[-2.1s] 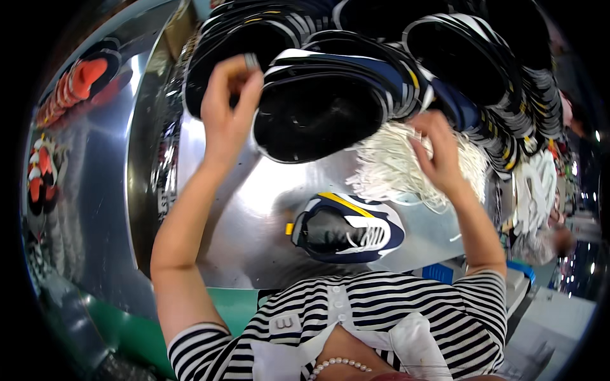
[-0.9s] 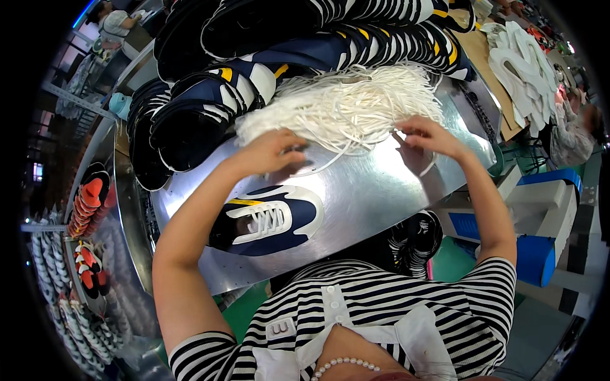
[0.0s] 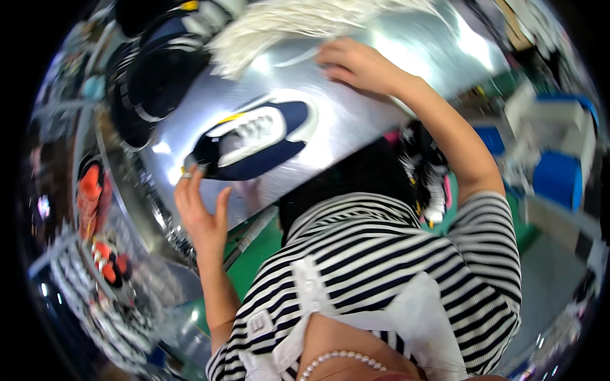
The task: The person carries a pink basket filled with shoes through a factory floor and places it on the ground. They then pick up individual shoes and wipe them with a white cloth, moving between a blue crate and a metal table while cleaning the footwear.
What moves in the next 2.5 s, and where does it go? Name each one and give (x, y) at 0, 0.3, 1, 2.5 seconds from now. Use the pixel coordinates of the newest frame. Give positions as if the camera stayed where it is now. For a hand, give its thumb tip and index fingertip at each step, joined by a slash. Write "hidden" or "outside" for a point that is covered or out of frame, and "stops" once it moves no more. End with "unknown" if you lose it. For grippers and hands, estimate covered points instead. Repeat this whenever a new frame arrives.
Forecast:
navy and white laced shoe upper: (253, 138) (260, 157) (385, 244) (389, 127)
left hand: (223, 186)/(202, 173) (242, 201)/(228, 191) (386, 253)/(380, 240) (369, 144)/(367, 143)
right hand: (331, 72)/(322, 59) (429, 138)/(432, 112) (404, 254)/(404, 229) (436, 222)/(427, 220)

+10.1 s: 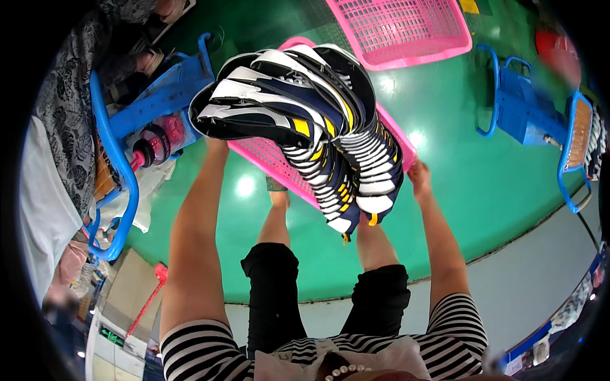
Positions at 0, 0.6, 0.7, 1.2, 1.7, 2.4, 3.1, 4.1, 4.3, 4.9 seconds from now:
navy and white laced shoe upper: (254, 122) (249, 124) (249, 118) outside hidden hidden outside outside outside hidden
pink basket filled with stacked navy shoe uppers: (322, 143) (315, 136) (316, 134) (337, 72) (349, 52) (384, 8) outside stops
pink plastic basket: (400, 27) (414, 40) (421, 64) (456, 135) (438, 200) (430, 199) (425, 252) (558, 289) (565, 282) (592, 220)
left hand: (216, 122)/(214, 118) (275, 172)/(277, 169) (273, 171)/(275, 167) (269, 74)/(273, 76) (291, 52)/(291, 60) (346, 50)/(337, 52) (424, 279)/(416, 250) (556, 284)/(561, 270) (567, 274)/(568, 264) (598, 219)/(597, 216)
right hand: (412, 155)/(408, 157) (439, 100)/(438, 101) (448, 137)/(447, 139) (451, 207)/(450, 205) (421, 262)/(419, 261) (416, 272)/(416, 264) (411, 285)/(425, 274) unknown

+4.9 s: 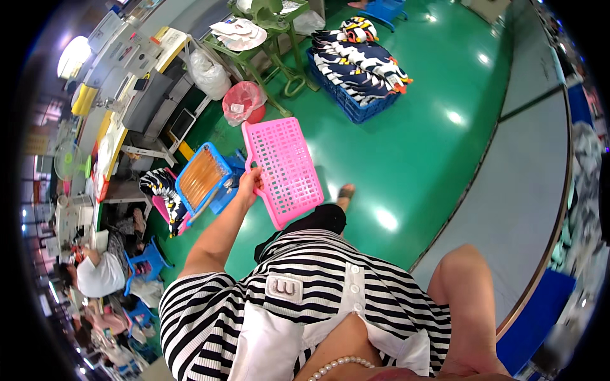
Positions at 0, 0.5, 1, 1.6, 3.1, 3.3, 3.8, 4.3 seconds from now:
pink plastic basket: (283, 171) (296, 174) (333, 235) (360, 242) (365, 235) (370, 243) (376, 246) (370, 247)
blue crate piled with shoe uppers: (356, 74) (356, 74) (354, 71) (369, 78) (394, 95) (394, 95) (393, 98) (405, 96)
left hand: (261, 168)/(261, 168) (288, 162)/(288, 165) (334, 232)/(339, 233) (359, 242)/(362, 241) (365, 233)/(370, 232) (370, 245)/(376, 243) (375, 254)/(379, 249) (374, 259)/(378, 255)

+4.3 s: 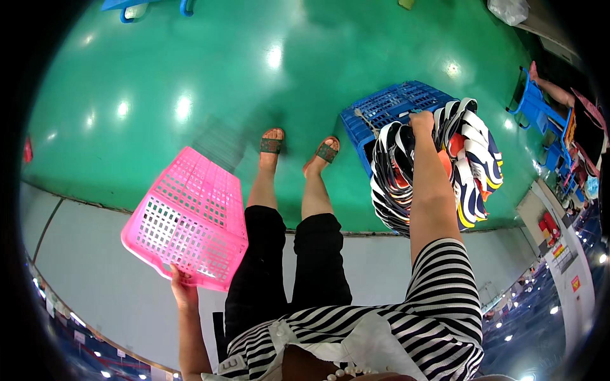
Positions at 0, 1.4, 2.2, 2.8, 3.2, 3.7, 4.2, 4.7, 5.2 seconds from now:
pink plastic basket: (188, 219) (261, 16) (402, 31) stops
blue crate piled with shoe uppers: (417, 150) (408, 178) stops
small bunch of black and orange shoe uppers: hidden (537, 147) (511, 119) (492, 110) (514, 138) (531, 200) (525, 242) (527, 278) (532, 304)
left hand: (170, 270)/(179, 261) (255, 22)/(238, 13) (470, 72)/(480, 65) (465, 108)/(468, 105) (478, 125)/(487, 122) (506, 189)/(514, 184) (463, 197)/(471, 175) (464, 196)/(484, 187) (424, 234)/(471, 205)
right hand: (408, 114)/(413, 116) (469, 242)/(469, 232) (461, 133)/(453, 140) (463, 120)/(462, 127) (476, 137)/(471, 141) (497, 199)/(489, 198) (455, 229)/(444, 239) (445, 222)/(437, 232) (462, 228)/(465, 227)

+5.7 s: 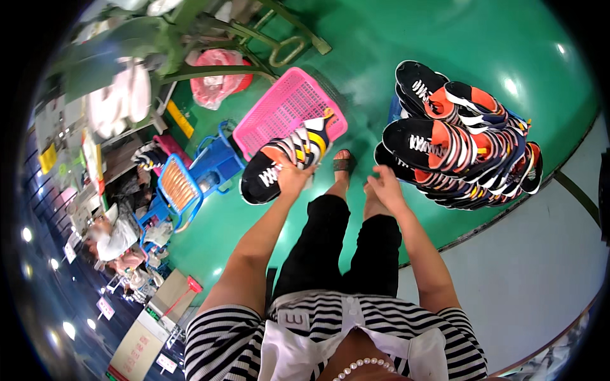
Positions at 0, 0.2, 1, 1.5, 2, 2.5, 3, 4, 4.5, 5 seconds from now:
pink plastic basket: (289, 114) (289, 114) (294, 134) (306, 135) (286, 186) (278, 274) (278, 281) (218, 302) (202, 305) (187, 305)
blue crate piled with shoe uppers: (457, 138) (457, 138) (457, 138) (447, 131) (446, 134) (448, 137) (440, 114) (388, 149) (343, 185) (312, 202)
small bunch of black and orange shoe uppers: (286, 160) (280, 142) (296, 139) (308, 136) (296, 189) (289, 271) (290, 275) (222, 291) (207, 302) (192, 303)
left hand: (315, 167)/(285, 155) (304, 147)/(282, 139) (271, 171)/(252, 172) (272, 167)/(269, 168) (285, 233)/(280, 228) (299, 306)/(298, 301) (299, 311)/(297, 306) (247, 319)/(247, 312) (228, 323)/(229, 321) (206, 321)/(208, 320)
right hand: (370, 178)/(376, 164) (367, 174)/(373, 162) (375, 125)/(384, 106) (387, 159)/(390, 160) (377, 171)/(383, 174) (396, 191)/(399, 190) (413, 182)/(417, 183) (374, 209)/(372, 204) (308, 224)/(305, 217) (280, 251)/(283, 247)

